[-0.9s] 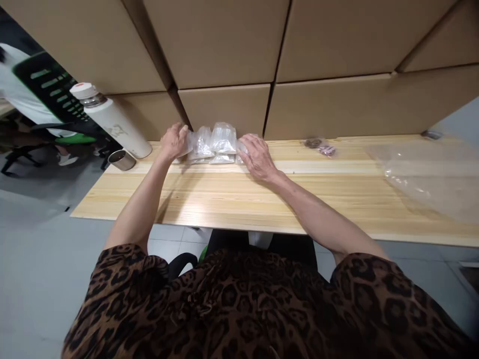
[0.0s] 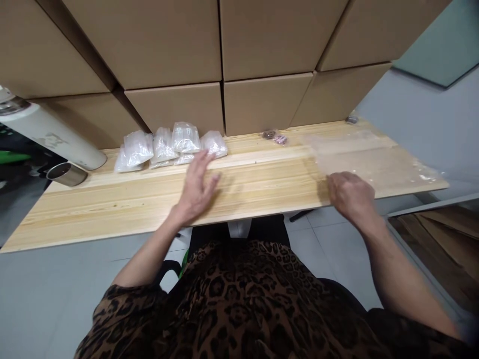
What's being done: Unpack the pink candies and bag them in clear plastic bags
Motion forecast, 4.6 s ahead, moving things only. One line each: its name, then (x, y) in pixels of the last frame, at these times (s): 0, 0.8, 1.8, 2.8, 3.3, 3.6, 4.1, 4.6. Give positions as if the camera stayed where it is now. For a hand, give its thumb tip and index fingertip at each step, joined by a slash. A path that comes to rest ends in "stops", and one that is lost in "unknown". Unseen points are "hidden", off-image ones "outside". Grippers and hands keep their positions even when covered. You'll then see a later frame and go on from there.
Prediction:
clear plastic bag: (367, 165) (244, 193) (239, 195) (248, 194) (240, 204) (242, 204) (250, 205) (254, 207)
wrapped pink candy: (281, 140) (281, 140) (288, 140) (269, 138) (246, 168) (241, 174) stops
dark round wrapped candy: (269, 134) (269, 134) (269, 134) (256, 156) (248, 172) (243, 176) (242, 178) (245, 182)
left hand: (219, 174)/(216, 154) (205, 194)/(209, 176) (212, 193)/(216, 188) (212, 192)/(214, 185) (208, 189)/(208, 176) (214, 184)/(208, 172) (211, 184)/(208, 179) (239, 194)/(242, 184)
right hand: (327, 180)/(326, 189) (275, 203)/(274, 192) (285, 143)/(298, 137) (267, 144)/(266, 132) (244, 166)/(243, 166) (234, 173)/(238, 171) (234, 172)/(248, 171) (234, 172)/(251, 177)

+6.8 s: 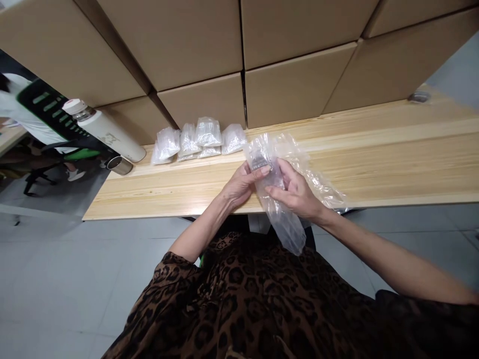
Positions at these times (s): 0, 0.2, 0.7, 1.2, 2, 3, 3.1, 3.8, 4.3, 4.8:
clear plastic bag: (284, 189) (279, 195) (282, 192) (259, 173) (256, 165) (248, 169) (249, 168) (236, 182) (241, 187) (223, 171)
dark round wrapped candy: (259, 163) (258, 178) (270, 174) (251, 164) (230, 163) (238, 170) (242, 175) hidden hidden hidden
left hand: (270, 168)/(269, 160) (270, 182)/(270, 159) (263, 169)/(274, 165) (252, 165)/(253, 158) (226, 160)/(231, 150) (236, 168)/(234, 162) (240, 170)/(240, 167) (225, 187)/(233, 159) (219, 165)/(216, 160) (190, 159)/(187, 153)
right hand: (260, 189)/(258, 162) (265, 196)/(250, 174) (264, 192)/(266, 176) (264, 193)/(262, 169) (292, 193)/(289, 175) (270, 200)/(264, 176) (257, 199)/(245, 177) (265, 193)/(236, 178) (247, 198)/(251, 190) (263, 213)/(258, 216)

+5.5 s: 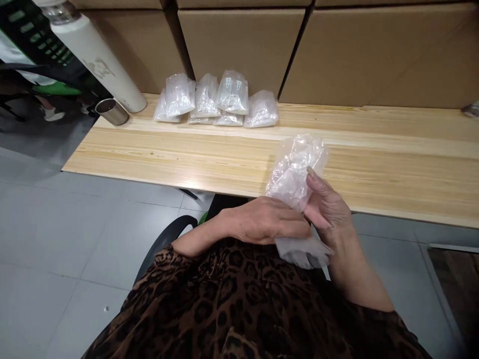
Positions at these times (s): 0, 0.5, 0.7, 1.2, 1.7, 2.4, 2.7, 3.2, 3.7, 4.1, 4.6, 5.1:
clear plastic bag: (296, 189) (286, 190) (286, 191) (304, 169) (328, 167) (320, 170) (316, 173) (341, 146) (346, 145) (334, 150) (302, 155) (269, 112)
left hand: (303, 244)/(308, 246) (291, 232)/(298, 245) (287, 234)/(297, 242) (311, 163)/(293, 159) (307, 152)/(287, 137) (285, 191)/(287, 182) (281, 189)/(291, 185) (312, 153)/(296, 156) (302, 154)/(309, 140) (307, 158)/(316, 148) (316, 156)/(313, 138) (298, 152)/(292, 131)
right hand: (297, 173)/(287, 167) (284, 167)/(297, 180) (283, 174)/(296, 179) (293, 178)/(299, 170) (297, 180)/(297, 162) (331, 169)/(330, 149) (303, 179)/(289, 170) (321, 174)/(314, 160) (309, 167)/(300, 152) (313, 167)/(316, 143) (295, 176)/(308, 145) (289, 134)/(288, 110)

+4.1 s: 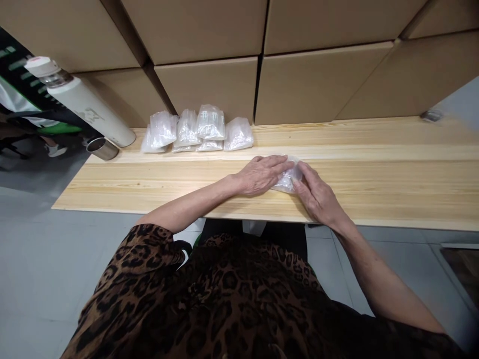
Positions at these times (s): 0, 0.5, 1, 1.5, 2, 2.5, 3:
clear plastic bag: (287, 177) (261, 183) (234, 145) (231, 144) (232, 150) stops
folded clear plastic bag: (162, 129) (162, 129) (162, 129) (162, 129) (161, 131) (178, 127) (234, 148)
left hand: (284, 175)/(293, 164) (289, 174)/(289, 156) (276, 170)/(270, 150) (275, 170)/(267, 157) (177, 151)/(170, 128) (161, 148)/(165, 126) (218, 172)/(226, 148)
right hand: (290, 184)/(292, 160) (276, 193)/(285, 162) (267, 153)/(265, 131) (260, 141)/(256, 132) (267, 128)/(266, 112) (245, 137)/(243, 121) (241, 144)/(248, 152)

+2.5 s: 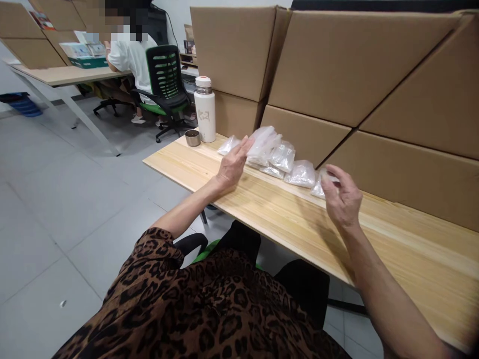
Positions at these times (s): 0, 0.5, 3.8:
folded clear plastic bag: (261, 145) (307, 181) hidden
folded clear plastic bag: (228, 147) (228, 147) (244, 147)
left hand: (245, 154)/(255, 140) (283, 192)/(298, 178) (259, 159)/(244, 140)
right hand: (324, 177)/(323, 165) (324, 181)/(319, 189) (335, 178)/(332, 178)

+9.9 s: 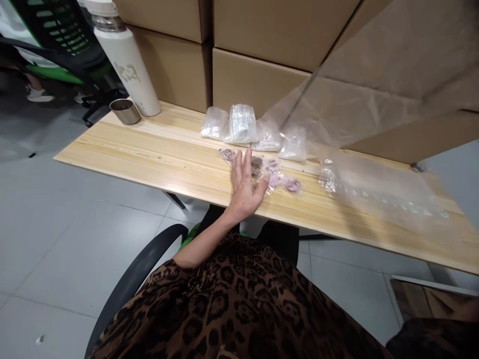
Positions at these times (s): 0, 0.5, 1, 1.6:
left hand: (271, 178)/(253, 149) (271, 183)/(262, 156) (269, 182)/(259, 157) (254, 169)/(245, 155)

